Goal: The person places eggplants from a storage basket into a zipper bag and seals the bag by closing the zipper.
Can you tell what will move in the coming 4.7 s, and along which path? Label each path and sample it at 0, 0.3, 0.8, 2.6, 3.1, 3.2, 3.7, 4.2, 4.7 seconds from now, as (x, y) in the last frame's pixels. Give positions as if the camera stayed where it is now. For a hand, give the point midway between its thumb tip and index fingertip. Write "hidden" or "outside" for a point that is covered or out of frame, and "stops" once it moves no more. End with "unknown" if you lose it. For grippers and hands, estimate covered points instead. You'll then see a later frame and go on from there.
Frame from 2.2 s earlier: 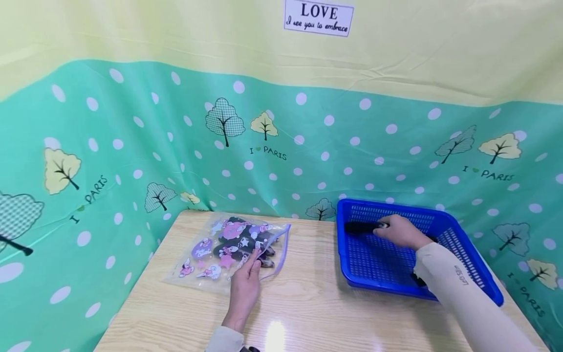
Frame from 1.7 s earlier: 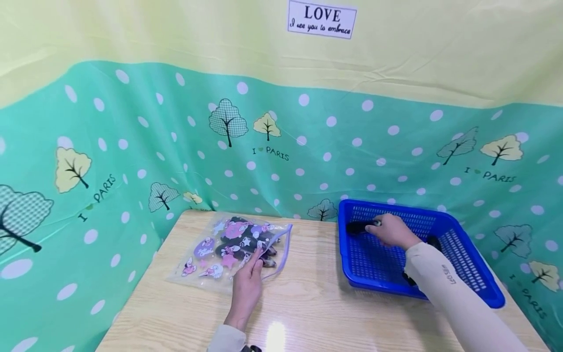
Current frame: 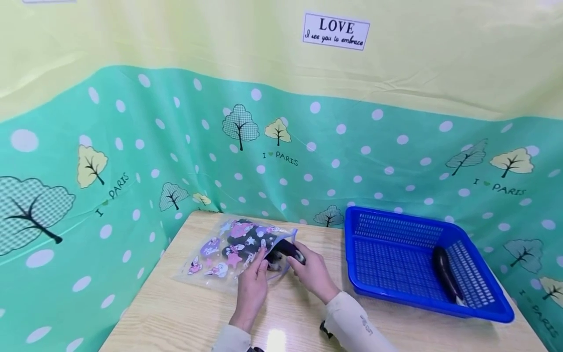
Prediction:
dark purple eggplant: (285, 249) (281, 248) (272, 255) hidden hidden hidden hidden hidden hidden
dark purple eggplant: (446, 274) (446, 274) (446, 274) (446, 274) (429, 259) (426, 257) (396, 242) (379, 227) (374, 229)
right hand: (287, 250) (279, 247) (267, 254) (440, 268) unknown

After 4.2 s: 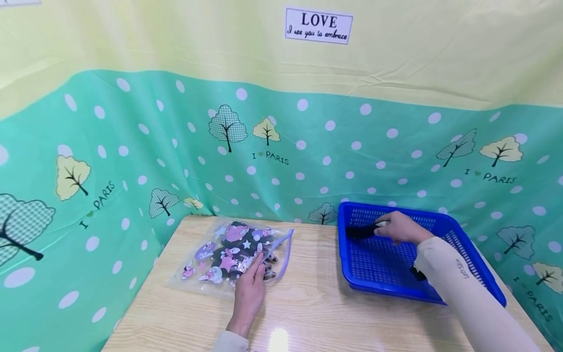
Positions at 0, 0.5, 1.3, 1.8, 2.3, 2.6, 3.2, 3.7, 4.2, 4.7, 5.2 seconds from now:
dark purple eggplant: (367, 231) (363, 231) (361, 207) (310, 251) (274, 257) (267, 261) (261, 265) hidden hidden hidden hidden
left hand: (259, 260) (258, 260) (258, 260) (257, 259) (256, 257) (256, 258) (257, 258) (258, 259) (269, 272) (274, 295) (269, 291)
right hand: (374, 230) (367, 232) (370, 206) (319, 251) (278, 258) (263, 255) (261, 262) (265, 262) (281, 264) (287, 281) (279, 279)

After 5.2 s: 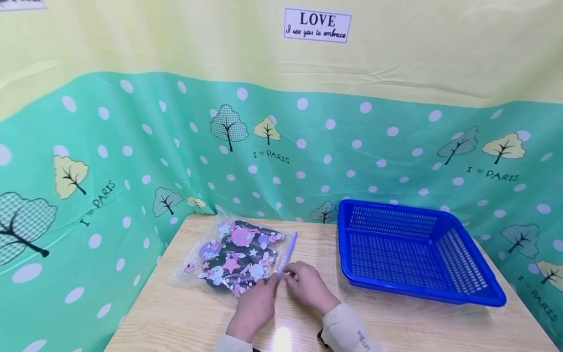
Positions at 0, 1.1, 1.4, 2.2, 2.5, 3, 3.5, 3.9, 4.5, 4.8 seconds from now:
clear zipper bag with cartoon print: (237, 257) (246, 247) stops
left hand: (270, 289) (249, 246) (249, 247) (248, 245) (247, 245) (243, 245) (242, 244) (239, 243) (230, 241) (225, 239)
right hand: (280, 277) (256, 244) (247, 242) (245, 243) (248, 243) (248, 243) (251, 242) (256, 242) (265, 241) (270, 239)

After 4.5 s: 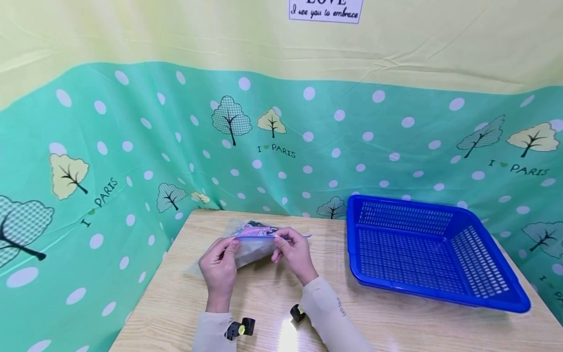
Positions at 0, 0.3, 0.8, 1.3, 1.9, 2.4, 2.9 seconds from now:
clear zipper bag with cartoon print: (249, 245) (248, 245) (247, 245) (247, 246) (246, 246) (247, 254) (246, 273)
left hand: (233, 241) (227, 239) (218, 239) (210, 240) (201, 240) (252, 269) (271, 306)
right hand: (270, 239) (275, 237) (281, 234) (287, 233) (295, 232) (300, 239) (298, 249)

